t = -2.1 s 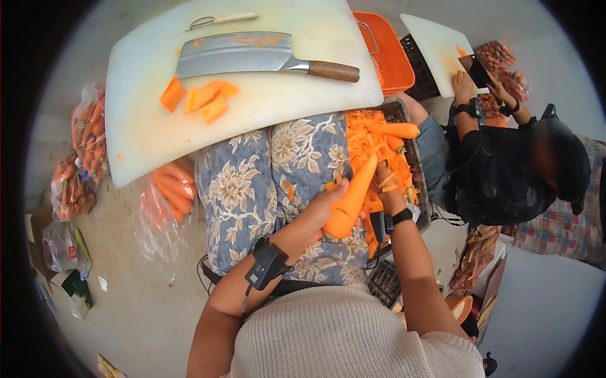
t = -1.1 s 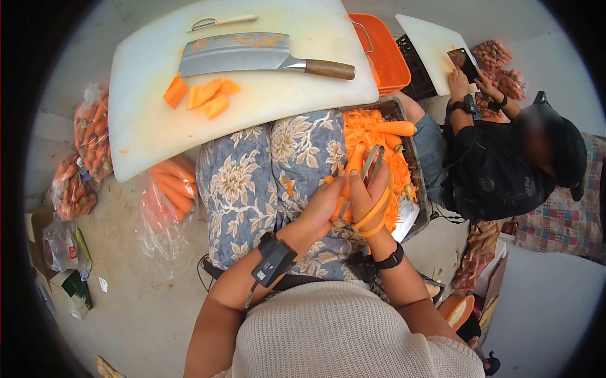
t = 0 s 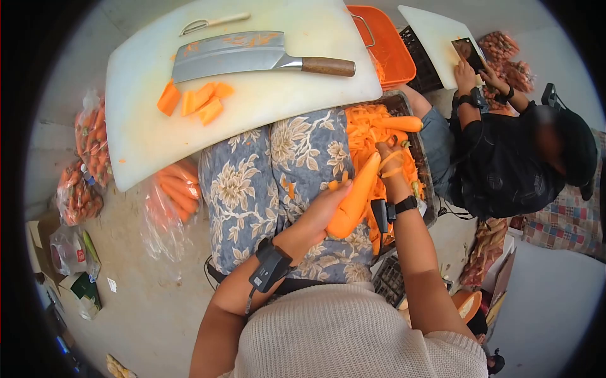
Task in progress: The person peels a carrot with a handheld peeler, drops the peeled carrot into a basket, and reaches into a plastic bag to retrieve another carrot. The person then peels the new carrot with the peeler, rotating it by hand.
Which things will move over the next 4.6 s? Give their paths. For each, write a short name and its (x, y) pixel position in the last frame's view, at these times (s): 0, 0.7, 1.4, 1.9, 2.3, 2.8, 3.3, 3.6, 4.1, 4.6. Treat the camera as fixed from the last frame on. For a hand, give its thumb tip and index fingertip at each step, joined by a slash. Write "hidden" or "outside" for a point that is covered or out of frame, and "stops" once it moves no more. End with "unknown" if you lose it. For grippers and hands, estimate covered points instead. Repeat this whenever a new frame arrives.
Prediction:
large orange carrot: (354, 198) (352, 184) (353, 199) (353, 200) (351, 200) (347, 186) (349, 205) (350, 203) (351, 202) (348, 196)
gray metal peeler: (386, 149) (370, 179) (374, 145) (372, 150) (382, 156) (370, 178) (369, 154) (371, 142) (380, 147) (394, 196)
right hand: (377, 141)/(381, 147) (354, 187)/(376, 163) (368, 140)/(375, 138) (364, 140)/(363, 145) (380, 148)/(379, 150) (354, 184)/(372, 161) (360, 152)/(366, 150) (363, 137)/(367, 143) (373, 138)/(371, 142) (379, 195)/(408, 172)

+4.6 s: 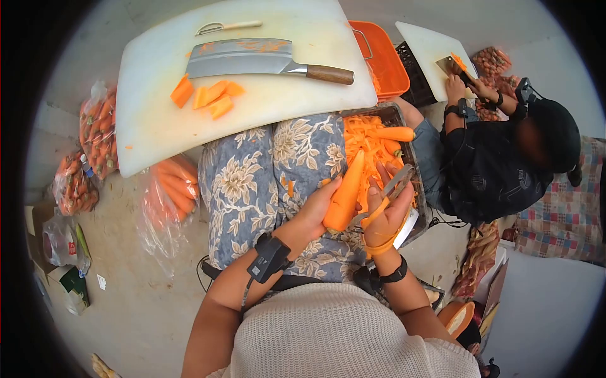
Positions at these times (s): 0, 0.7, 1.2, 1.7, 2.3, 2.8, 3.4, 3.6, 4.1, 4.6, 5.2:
large orange carrot: (345, 194) (344, 205) (347, 201) (343, 194) (349, 185) (347, 209) (350, 199) (351, 200) (346, 193) (346, 184) (345, 203)
gray metal peeler: (388, 190) (362, 161) (366, 148) (378, 168) (372, 180) (365, 166) (369, 148) (377, 152) (385, 183) (362, 173) (355, 167)
right hand: (375, 188)/(401, 169) (353, 161)/(361, 153) (358, 143)/(365, 143) (371, 167)/(376, 167) (356, 186)/(378, 166) (356, 166)/(364, 158) (359, 144)/(363, 144) (369, 145)/(373, 144) (379, 174)/(386, 171) (345, 182)/(366, 161) (349, 168)/(359, 156)

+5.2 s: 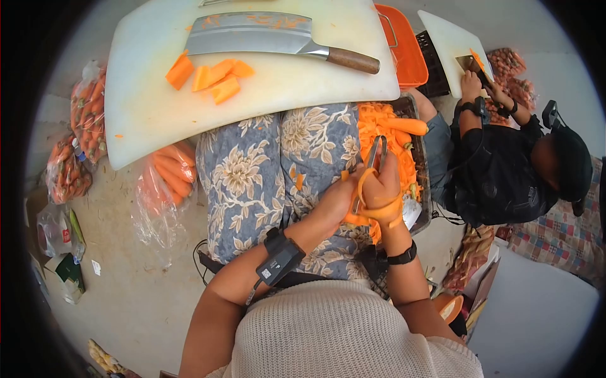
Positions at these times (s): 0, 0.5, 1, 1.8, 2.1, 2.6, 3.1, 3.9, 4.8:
large orange carrot: (358, 202) (363, 198) (363, 198) (360, 187) (360, 186) (365, 197) (365, 196) (360, 186) (362, 199)
gray metal peeler: (372, 164) (383, 137) (382, 148) (382, 178) (380, 169) (382, 142) (383, 148) (381, 172) (379, 148)
right hand: (365, 165)/(377, 153) (371, 136)/(379, 138) (378, 139)/(376, 141) (368, 180)/(385, 162) (369, 171)/(383, 157) (374, 139)/(379, 146) (381, 142)/(377, 145) (368, 174)/(382, 162) (373, 143)/(377, 143)

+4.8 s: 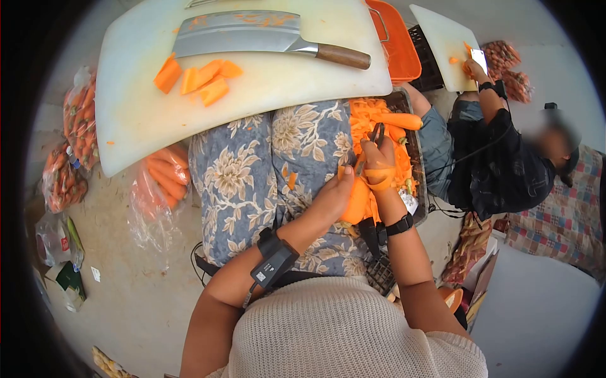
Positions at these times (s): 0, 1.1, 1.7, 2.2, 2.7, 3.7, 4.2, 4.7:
large orange carrot: (356, 197) (357, 193) (356, 177) (354, 181) (353, 195) (359, 192) (359, 179) (361, 195)
gray metal peeler: (372, 144) (384, 171) (373, 167) (371, 160) (375, 148) (396, 171) (377, 170) (376, 145)
left hand: (348, 169)/(358, 177) (355, 174)/(369, 186) (341, 169)/(360, 169) (342, 165)/(357, 164) (339, 170)/(353, 173) (344, 172)/(366, 178) (348, 173)/(354, 171) (354, 175)/(361, 174)
right hand: (365, 139)/(370, 139) (381, 164)/(380, 167) (361, 170)/(375, 152) (361, 161)/(372, 148) (364, 149)/(374, 143) (391, 168)/(394, 160) (367, 169)/(376, 157) (370, 140)/(373, 144)

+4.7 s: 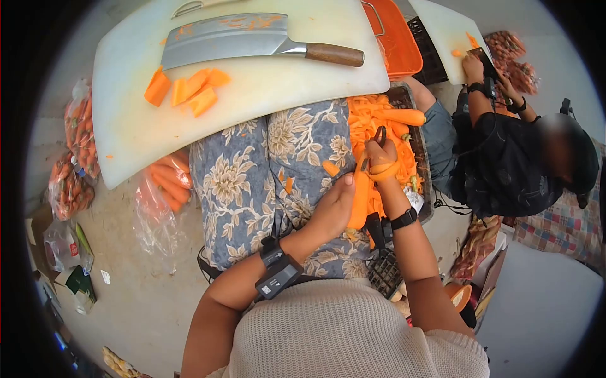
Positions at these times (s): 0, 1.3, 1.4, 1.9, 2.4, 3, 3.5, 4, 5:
large orange carrot: (359, 198) (352, 194) (352, 190) (352, 181) (353, 187) (355, 196) stops
gray metal peeler: (376, 145) (390, 182) (376, 181) (369, 167) (367, 160) (377, 140) (374, 143) (385, 169) (375, 141)
left hand: (350, 178)/(360, 176) (344, 179)/(364, 183) (344, 177)/(365, 181) (343, 171)/(361, 171) (340, 170)/(357, 170) (345, 174)/(359, 187) (347, 178)/(361, 190) (335, 174)/(361, 181) (346, 177)/(361, 180)
right hand: (369, 139)/(373, 144) (377, 187)/(395, 165) (361, 186)/(379, 164) (360, 169)/(371, 153) (356, 162)/(367, 152) (370, 136)/(374, 139) (370, 136)/(369, 143) (373, 172)/(387, 157) (366, 140)/(373, 142)

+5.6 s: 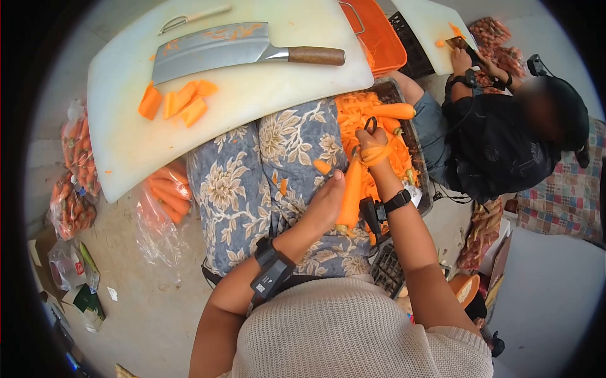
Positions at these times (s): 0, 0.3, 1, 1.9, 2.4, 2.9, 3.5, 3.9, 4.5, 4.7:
large orange carrot: (350, 194) (348, 193) (344, 176) (347, 193) (348, 192) (343, 190) (345, 183) (347, 198) (350, 193) (351, 193)
gray metal peeler: (366, 131) (375, 142) (363, 169) (368, 133) (371, 128) (384, 150) (364, 167) (368, 143) (372, 131) (374, 132)
right hand: (358, 131)/(364, 136) (374, 136)/(373, 143) (348, 173)/(364, 154) (359, 130)/(363, 135) (365, 124)/(367, 133) (375, 148)/(384, 140) (353, 171)/(365, 154) (359, 142)/(367, 139) (365, 128)/(369, 133) (366, 129)/(369, 135)

